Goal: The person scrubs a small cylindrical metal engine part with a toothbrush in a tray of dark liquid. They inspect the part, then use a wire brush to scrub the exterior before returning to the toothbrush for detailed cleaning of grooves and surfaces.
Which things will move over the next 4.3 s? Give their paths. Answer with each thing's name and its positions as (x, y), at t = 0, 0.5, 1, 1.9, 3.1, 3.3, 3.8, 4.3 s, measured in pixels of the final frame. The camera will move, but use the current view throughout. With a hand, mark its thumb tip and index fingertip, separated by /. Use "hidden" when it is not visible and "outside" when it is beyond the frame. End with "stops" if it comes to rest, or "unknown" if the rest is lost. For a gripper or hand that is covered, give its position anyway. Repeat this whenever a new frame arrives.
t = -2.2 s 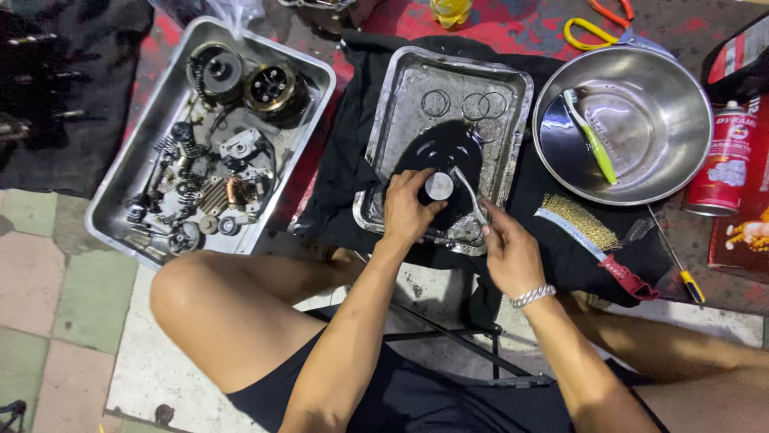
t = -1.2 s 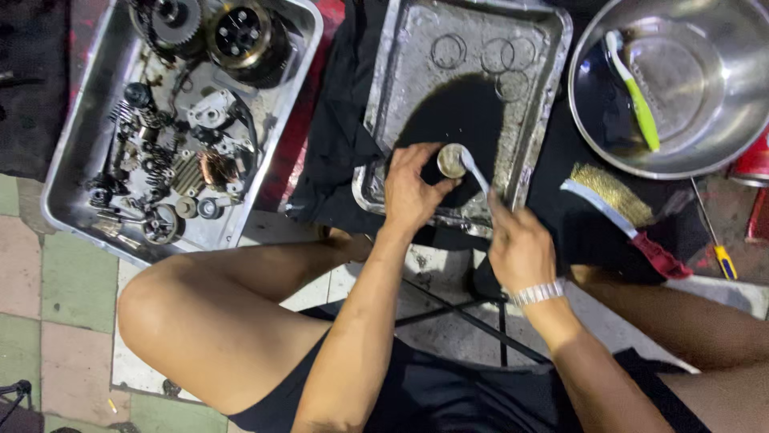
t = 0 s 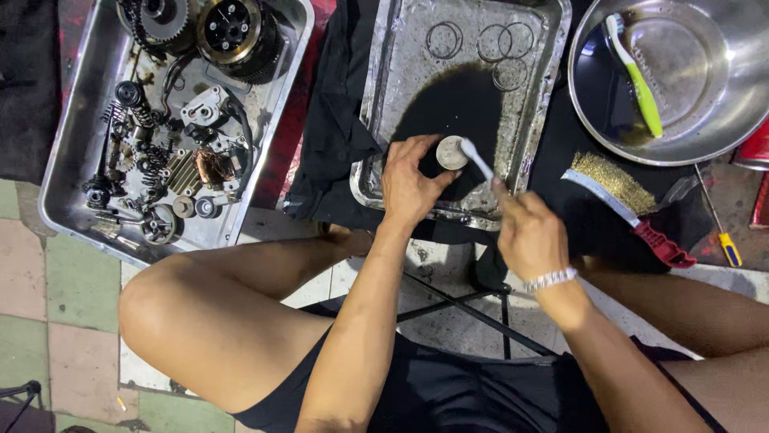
white toothbrush: (488, 173) (472, 176) (485, 178) (471, 165) (478, 188) (479, 183) (480, 182) (472, 168)
right hand: (508, 209)/(494, 177) (497, 220)/(480, 184) (498, 223)/(491, 183) (485, 206)/(473, 171) (496, 229)/(482, 191) (497, 229)/(486, 194) (498, 226)/(486, 191) (491, 213)/(477, 176)

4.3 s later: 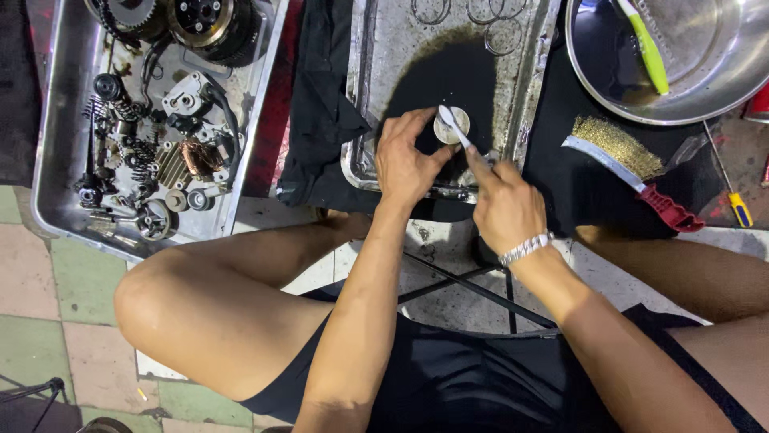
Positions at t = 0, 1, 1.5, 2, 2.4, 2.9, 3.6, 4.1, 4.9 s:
white toothbrush: (466, 143) (472, 138) (474, 161) (480, 143) (467, 152) (483, 157) (507, 151) (515, 145) (495, 158)
left hand: (453, 149)/(435, 111) (451, 150)/(435, 110) (453, 150)/(438, 112) (453, 150)/(437, 112) (452, 148)/(437, 112) (455, 147)/(438, 109) (411, 44)/(412, 36) (409, 29)/(407, 14) (461, 157)/(439, 107)
right hand: (488, 190)/(471, 151) (493, 187)/(477, 148) (497, 205)/(479, 173) (497, 186)/(481, 150) (490, 197)/(473, 160) (506, 196)/(489, 165) (518, 186)/(514, 154) (524, 177)/(521, 149) (505, 186)/(503, 155)

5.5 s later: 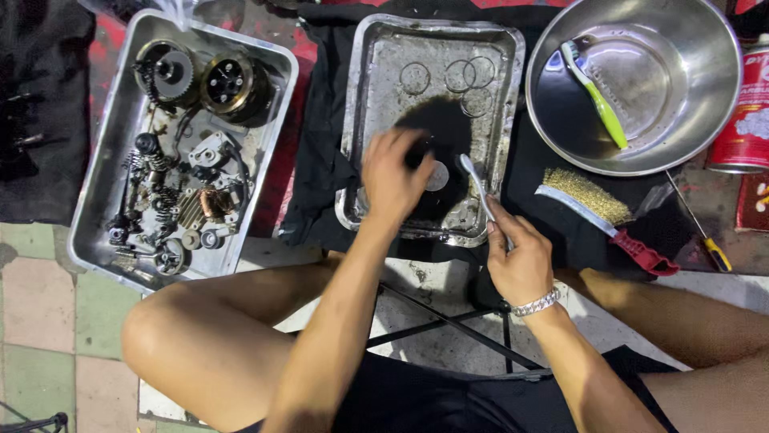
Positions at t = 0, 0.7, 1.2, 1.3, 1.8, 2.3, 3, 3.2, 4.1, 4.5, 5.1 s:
white toothbrush: (483, 195) (493, 184) (491, 184) (492, 184) (491, 186) (489, 187) (489, 186) (489, 184) (492, 187) (491, 199) (460, 206)
thin metal piston ring: (415, 78) (415, 78) (415, 78) (415, 78) (415, 78) (415, 78) (417, 72) (427, 105) (418, 119) (420, 129) (420, 129)
thin metal piston ring: (478, 72) (478, 72) (473, 72) (469, 75) (419, 125) (419, 125) hidden hidden hidden hidden hidden
left hand: (434, 159)/(424, 135) (453, 83)/(455, 79) (457, 85)/(456, 80) (450, 94)/(450, 86) (413, 133)/(409, 124) (421, 127)/(421, 113) (411, 86)/(406, 88) (421, 119)/(419, 113) (422, 119)/(427, 101) (430, 180)/(420, 148) (446, 202)/(429, 168)
right hand: (493, 227)/(491, 197) (502, 215)/(503, 189) (498, 214)/(498, 188) (497, 214)/(498, 188) (498, 215)/(498, 190) (496, 216)/(496, 190) (496, 214)/(496, 189) (495, 214)/(495, 188) (497, 217)/(497, 191) (498, 223)/(497, 197) (479, 239)/(466, 210)

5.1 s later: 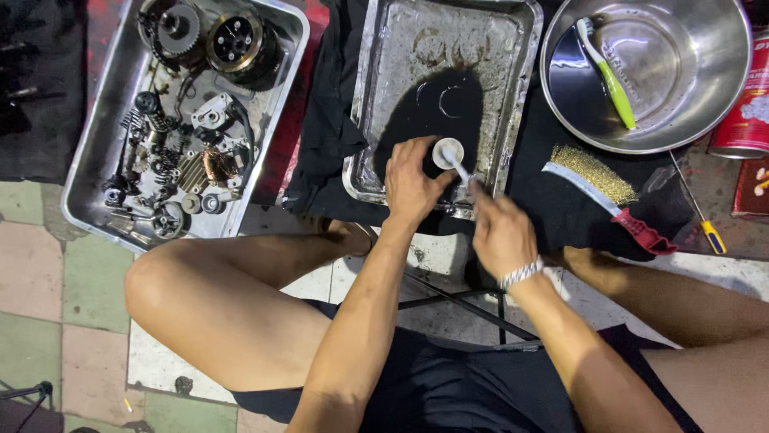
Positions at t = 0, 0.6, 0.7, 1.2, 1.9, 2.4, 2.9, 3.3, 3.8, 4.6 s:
small cylindrical metal piston: (448, 153) (449, 158) (448, 158) (449, 160) (447, 159) (449, 154) (459, 148) (461, 150) stops
white toothbrush: (466, 179) (479, 180) (472, 171) (479, 185) (470, 173) (494, 145) (493, 113) (492, 116) (491, 114) (497, 110)
left hand: (453, 175)/(438, 140) (454, 176)/(437, 143) (454, 179)/(438, 145) (452, 178)/(437, 143) (453, 181)/(438, 146) (454, 174)/(437, 137) (467, 161)/(442, 127) (470, 161)/(442, 132) (469, 163)/(446, 132) (478, 161)/(448, 133)
right hand: (483, 212)/(472, 184) (496, 218)/(482, 184) (488, 209)/(474, 180) (500, 218)/(484, 188) (487, 210)/(475, 179) (476, 171)/(485, 173) (475, 153)/(476, 138) (478, 157)/(477, 147) (479, 157)/(478, 151) (486, 154)/(484, 150)

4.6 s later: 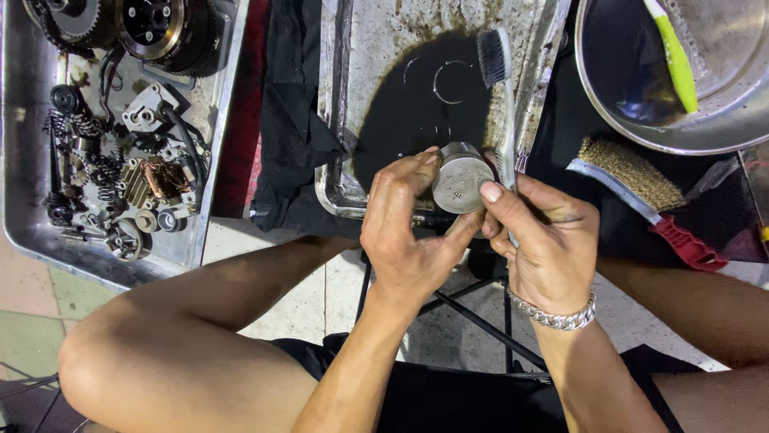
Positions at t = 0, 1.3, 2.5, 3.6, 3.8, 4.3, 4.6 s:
right hand: (490, 191)/(487, 182) (474, 187)/(494, 167) (480, 202)/(491, 161) (467, 206)/(487, 166) (484, 202)/(489, 169) (490, 191)/(488, 180) (492, 191)/(490, 181)

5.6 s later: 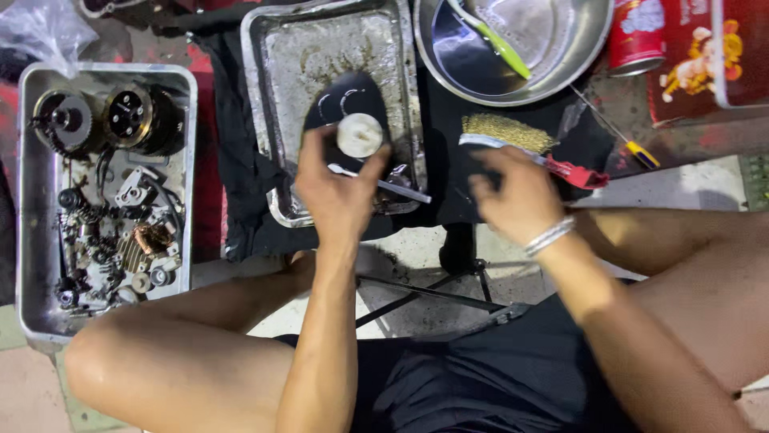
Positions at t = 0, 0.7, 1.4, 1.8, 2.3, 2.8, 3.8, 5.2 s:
small cylindrical metal piston: (359, 136) (462, 159) stops
brass wire brush with red handle: (535, 154) (527, 197) (506, 180) (487, 177) (493, 194) (485, 191) (498, 185) (493, 179)
left hand: (383, 150)/(342, 130) (467, 181)/(451, 145) (464, 181)/(448, 148) (466, 182)/(447, 149) (464, 179)/(445, 149) (463, 180)/(447, 147) (462, 178)/(422, 128) (463, 178)/(421, 120)
right hand: (475, 181)/(479, 149) (531, 211)/(529, 212) (504, 188)/(513, 198) (490, 192)/(499, 196) (493, 202)/(503, 201) (489, 206)/(502, 206) (493, 194)/(506, 191) (497, 196)/(510, 197)

